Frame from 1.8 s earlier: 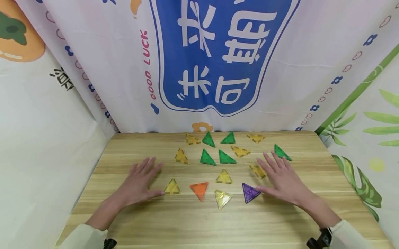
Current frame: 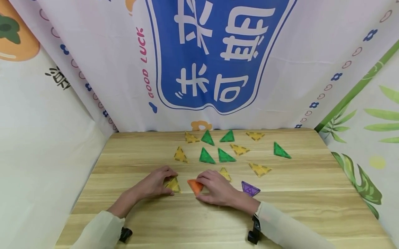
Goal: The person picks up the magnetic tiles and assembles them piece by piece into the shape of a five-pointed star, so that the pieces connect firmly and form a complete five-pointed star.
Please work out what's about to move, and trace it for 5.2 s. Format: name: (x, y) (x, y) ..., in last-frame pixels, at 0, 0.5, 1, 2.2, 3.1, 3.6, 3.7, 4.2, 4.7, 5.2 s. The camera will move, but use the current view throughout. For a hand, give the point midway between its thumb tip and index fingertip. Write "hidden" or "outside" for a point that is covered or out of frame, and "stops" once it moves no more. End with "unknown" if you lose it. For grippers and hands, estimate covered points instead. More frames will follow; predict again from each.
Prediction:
yellow equilateral triangle tile: (173, 185) (175, 185) (176, 186) (177, 186) (177, 187) (177, 189) (177, 189) (177, 191) (178, 190) (184, 196)
orange triangle tile: (195, 186) (187, 183) (187, 182) (186, 180) (186, 179) (185, 179) (185, 180) (185, 182) stops
yellow equilateral triangle tile: (225, 175) (225, 175) (225, 175) (221, 176) (197, 180) (196, 180) (195, 180) (196, 179) (195, 178) (192, 176)
yellow equilateral triangle tile: (220, 198) (220, 198) (220, 198) (220, 198) (220, 198) (220, 198) (220, 198) (220, 198) (220, 197) (213, 184)
left hand: (171, 184) (173, 184) (177, 185) (176, 185) (177, 184) (175, 182) (175, 181) (180, 184) stops
right hand: (190, 188) (183, 185) (191, 181) (215, 175) (190, 179) (194, 179) (198, 181) (213, 196) (212, 197) (205, 183)

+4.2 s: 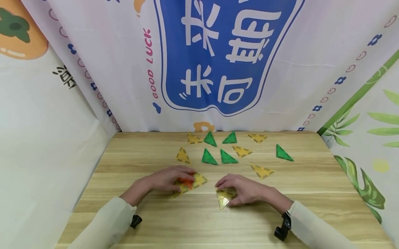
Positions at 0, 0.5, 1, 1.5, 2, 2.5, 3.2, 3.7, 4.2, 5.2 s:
yellow equilateral triangle tile: (180, 192) (181, 190) (187, 196) (193, 198) (194, 198) (195, 198) (191, 196) stops
yellow equilateral triangle tile: (199, 180) (199, 179) (196, 176) (198, 176) (198, 176) (197, 175) (193, 174) stops
yellow equilateral triangle tile: (224, 199) (224, 198) (217, 185) (209, 178) (208, 178) (207, 177) (203, 175) stops
purple triangle tile: (253, 196) (253, 196) (253, 196) (253, 196) (253, 196) (253, 196) (256, 193) (247, 193) (224, 193) (204, 194)
right hand: (216, 197) (215, 197) (207, 184) (200, 178) (210, 178) (230, 187) (241, 194) (233, 194) (211, 193) (194, 195)

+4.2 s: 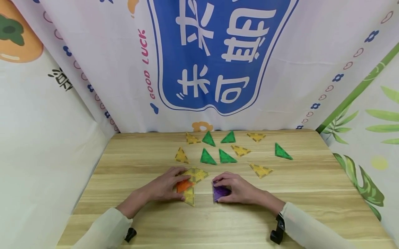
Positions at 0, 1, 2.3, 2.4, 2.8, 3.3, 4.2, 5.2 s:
yellow equilateral triangle tile: (189, 196) (189, 197) (155, 200) (149, 200) (132, 200) (123, 199) (121, 200) hidden
orange triangle tile: (183, 186) (183, 186) (150, 189) (146, 189) (129, 188) (120, 187) hidden (118, 183)
yellow equilateral triangle tile: (191, 174) (191, 173) (160, 178) (155, 178) (139, 178) (131, 177) hidden (126, 176)
yellow equilateral triangle tile: (200, 175) (199, 174) (167, 179) (163, 179) (146, 179) (138, 178) (138, 174) (138, 174)
purple triangle tile: (220, 193) (201, 195) (165, 198) (160, 198) (142, 198) (133, 197) (137, 197) (137, 197)
left hand: (183, 187) (183, 187) (150, 189) (145, 189) (128, 190) (120, 189) (148, 173) (171, 158)
right hand: (210, 193) (193, 195) (166, 191) (161, 191) (145, 191) (136, 190) (186, 180) (254, 172)

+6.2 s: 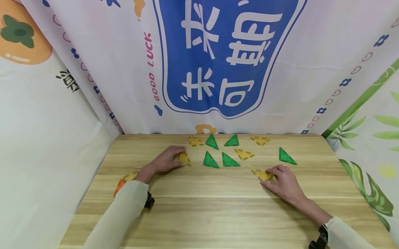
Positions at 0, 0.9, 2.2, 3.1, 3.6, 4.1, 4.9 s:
yellow right triangle tile: (184, 159) (183, 167) (177, 180) (176, 178) stops
yellow right triangle tile: (262, 175) (237, 180) (192, 184) (184, 179) (181, 177) stops
left hand: (180, 156) (179, 163) (175, 176) (171, 175) (172, 160) (178, 150) (187, 143)
right hand: (258, 177) (235, 180) (189, 181) (182, 177) (197, 174) (235, 170) (275, 159)

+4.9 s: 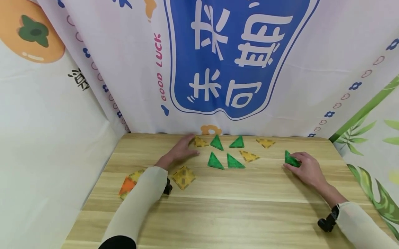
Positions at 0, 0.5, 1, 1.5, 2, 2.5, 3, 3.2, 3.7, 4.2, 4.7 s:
yellow right triangle tile: (200, 142) (201, 142) (200, 143) (201, 143) (199, 144) (208, 152) (234, 179) (240, 184) (245, 194) (247, 196) (250, 199)
green right triangle tile: (291, 160) (289, 160) (282, 165) (283, 165) (283, 167) (280, 174) (268, 193) (265, 196) (261, 202) stops
left hand: (192, 143) (194, 142) (193, 142) (194, 141) (192, 141) (201, 149) (228, 173) (235, 178) (240, 188) (241, 192) (242, 193)
right hand: (281, 161) (280, 161) (276, 167) (280, 167) (281, 169) (278, 176) (266, 191) (262, 195) (257, 200) stops

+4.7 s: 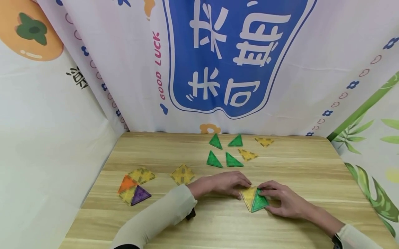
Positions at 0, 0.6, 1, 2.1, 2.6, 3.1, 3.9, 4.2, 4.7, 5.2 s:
green right triangle tile: (213, 160) (213, 160) (213, 160) (215, 160) (208, 159) (200, 157) (199, 159) stops
yellow right triangle tile: (248, 155) (248, 155) (248, 155) (249, 156) (249, 157) (224, 162) (208, 167) (206, 166) stops
left hand: (240, 192) (219, 167) (212, 159) (212, 159) (205, 161) (197, 158) (195, 162) (194, 162) (196, 160) (204, 148)
right hand: (255, 200) (251, 167) (246, 159) (243, 157) (244, 158) (222, 163) (204, 167) (203, 166) (204, 165) (227, 154)

